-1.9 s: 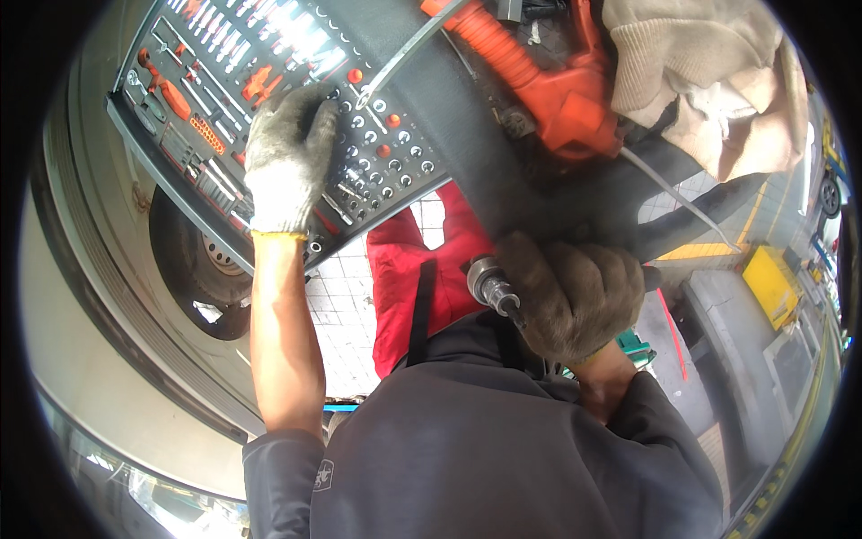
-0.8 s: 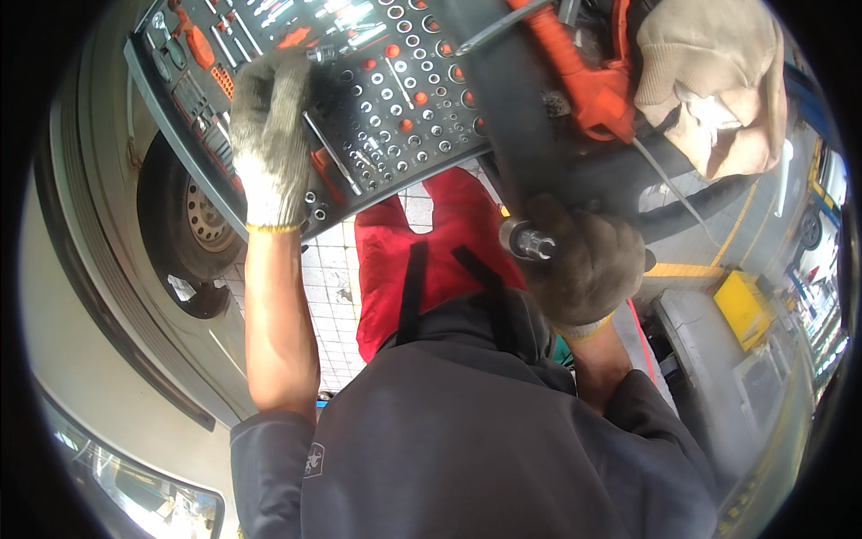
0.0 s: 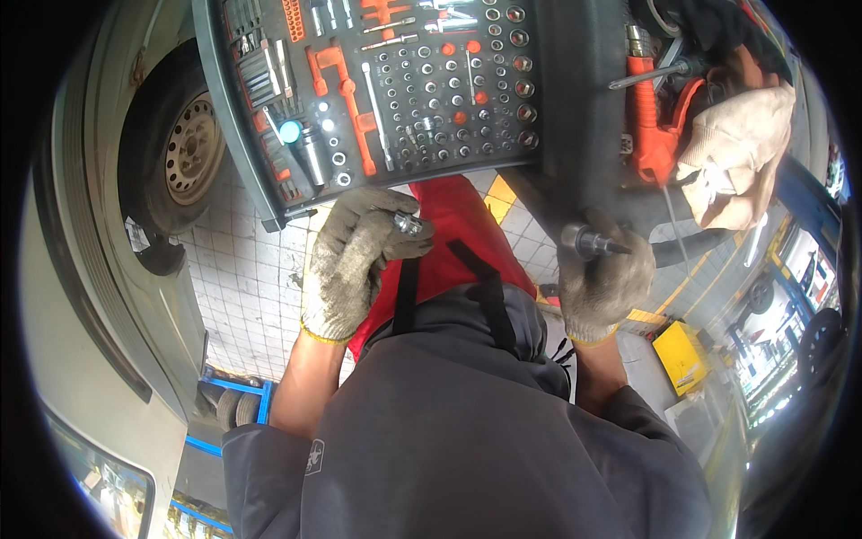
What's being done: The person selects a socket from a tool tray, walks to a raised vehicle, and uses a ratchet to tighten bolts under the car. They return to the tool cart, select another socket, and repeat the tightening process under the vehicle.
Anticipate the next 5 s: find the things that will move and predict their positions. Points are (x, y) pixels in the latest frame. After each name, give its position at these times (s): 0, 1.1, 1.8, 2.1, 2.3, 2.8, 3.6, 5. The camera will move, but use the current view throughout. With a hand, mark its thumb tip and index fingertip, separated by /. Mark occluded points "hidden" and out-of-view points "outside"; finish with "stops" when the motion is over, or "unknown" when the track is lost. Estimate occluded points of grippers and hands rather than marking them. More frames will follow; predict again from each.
ratchet wrench with bit socket: (587, 241) (582, 240) (582, 239) (581, 240) (581, 240) (569, 242) (561, 232) (558, 224)
chrome socket with dark bit: (408, 225) (423, 248) (412, 269) (415, 256) (416, 255) (430, 55) hidden hidden
left hand: (377, 215)/(397, 205) (410, 266)/(424, 209) (374, 257)/(418, 214) (378, 235)/(408, 220) (382, 232)/(409, 220) (421, 68)/(413, 58) (443, 44)/(439, 31) (375, 177)/(371, 156)
right hand: (568, 228)/(595, 213) (562, 229)/(593, 209) (560, 229)/(596, 210) (559, 231)/(593, 207) (561, 230)/(595, 208) (553, 234)/(584, 210) (545, 227)/(576, 195) (543, 228)/(579, 212)

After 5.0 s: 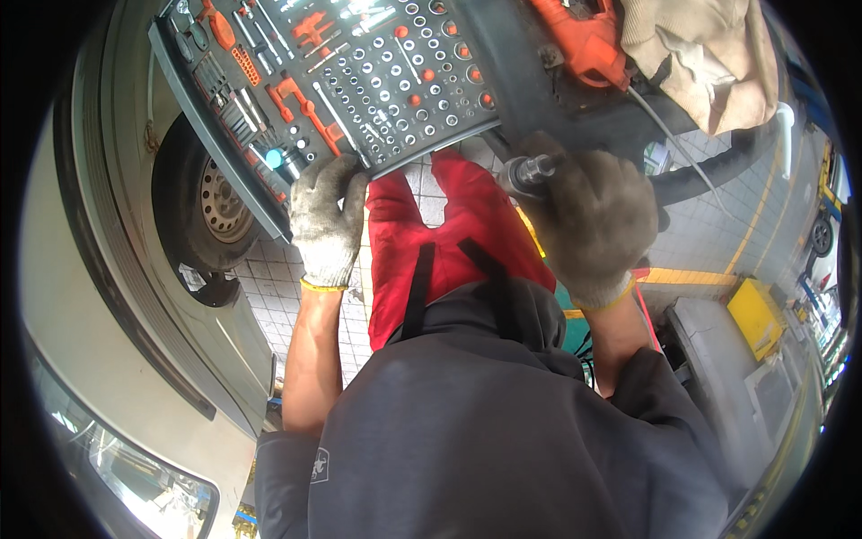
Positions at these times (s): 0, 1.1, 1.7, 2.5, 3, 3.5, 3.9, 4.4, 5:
ratchet wrench with bit socket: (525, 175) (513, 180) (512, 180) (499, 181) stops
left hand: (358, 179)/(347, 161) (348, 132)/(351, 114) (353, 137)/(344, 120) (369, 144)/(353, 119) (349, 121)/(336, 114) (340, 73)/(319, 70) (336, 76)/(317, 72) (324, 79)/(314, 68) (382, 161)/(375, 140)
right hand: (511, 184)/(543, 155) (507, 184)/(522, 134) (507, 181)/(521, 133) (516, 181)/(522, 146) (516, 183)/(522, 147) (522, 186)/(515, 143) (522, 176)/(523, 143) (522, 185)/(517, 138) (523, 186)/(518, 137)

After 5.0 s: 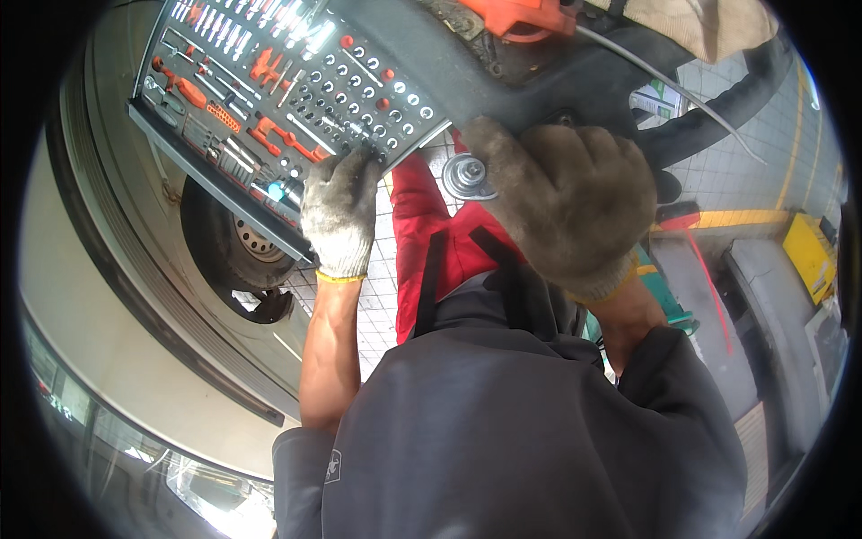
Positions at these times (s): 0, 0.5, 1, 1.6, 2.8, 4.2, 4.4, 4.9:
ratchet wrench with bit socket: (471, 177) (472, 173) (479, 171) (479, 167) (479, 217) (558, 146) (583, 79) (526, 84)
small chrome socket: hidden (365, 147) (333, 197) (333, 216) hidden hidden hidden hidden
left hand: (374, 169)/(362, 150) (366, 161)/(359, 153) (314, 214)/(310, 200) (310, 229)/(306, 212) (374, 184)/(372, 157) (348, 212)/(361, 189) (336, 185)/(346, 167) (306, 103)/(308, 90)
right hand: (499, 173)/(471, 124) (500, 174)/(472, 125) (491, 171)/(474, 123) (481, 169)/(478, 122) (464, 226)/(491, 177) (533, 165)/(568, 143) (561, 92)/(596, 65) (528, 92)/(546, 67)

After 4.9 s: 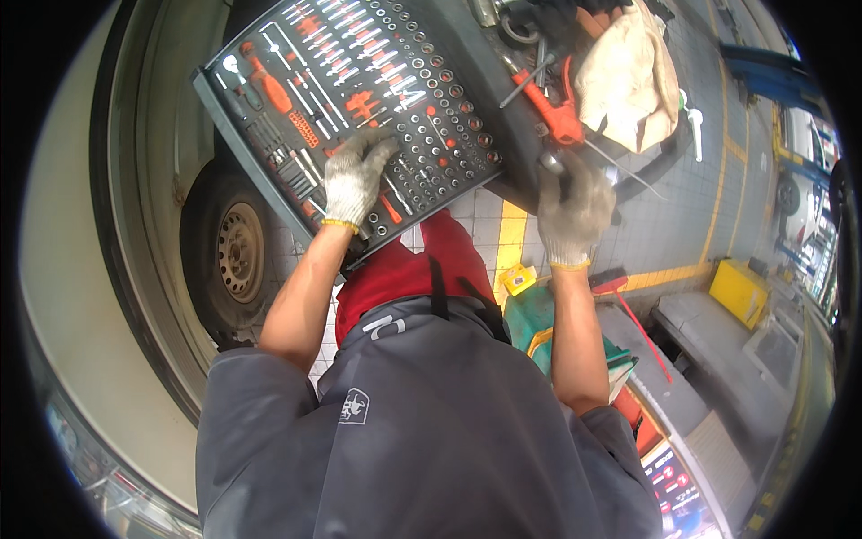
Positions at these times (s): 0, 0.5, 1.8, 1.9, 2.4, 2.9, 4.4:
left hand: (389, 144)/(385, 136) (429, 106)/(428, 99) (348, 230)/(336, 216) (357, 241)/(341, 221) (379, 250)/(360, 214) (367, 252)/(341, 212) (315, 195)/(306, 179)

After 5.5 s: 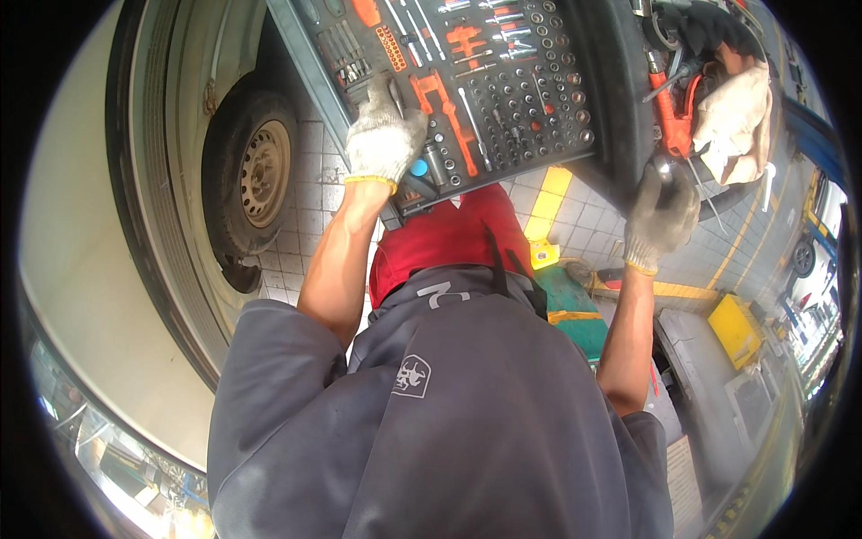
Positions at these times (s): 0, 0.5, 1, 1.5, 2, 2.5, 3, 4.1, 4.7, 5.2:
left hand: (415, 109)/(383, 79) (422, 148)/(400, 111) (419, 159)/(397, 120) (419, 148)/(399, 117) (405, 142)/(390, 127) (395, 121)/(382, 97) (390, 117)/(381, 97) (390, 130)/(385, 119) (392, 133)/(390, 112) (397, 157)/(392, 130)

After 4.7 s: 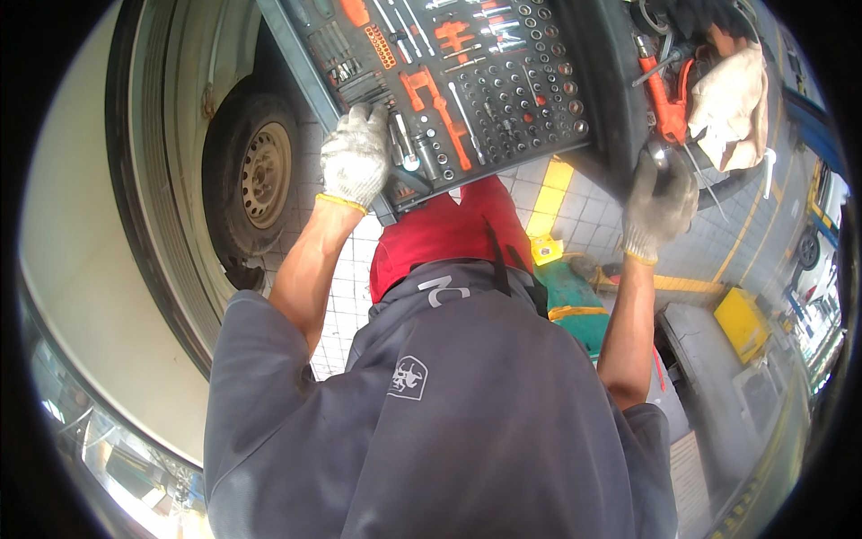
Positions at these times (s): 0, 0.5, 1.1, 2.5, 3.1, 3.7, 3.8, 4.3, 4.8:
ratchet wrench with bit socket: (659, 156) (665, 155) (664, 155) (641, 146) stops
long black driver bit: hidden hidden hidden hidden (357, 86) (545, 164) (608, 237) (606, 272) (641, 309)
left hand: (385, 130)/(382, 110) (391, 154)/(384, 126) (381, 144)/(379, 120) (379, 114)/(369, 91) (364, 105)/(371, 94) (533, 160)/(526, 100) (599, 246)/(607, 144) (586, 288)/(608, 141) (623, 338)/(666, 179)
right hand: (647, 155)/(669, 153) (653, 153)/(674, 153) (653, 154)/(674, 150) (633, 145)/(654, 143) stops

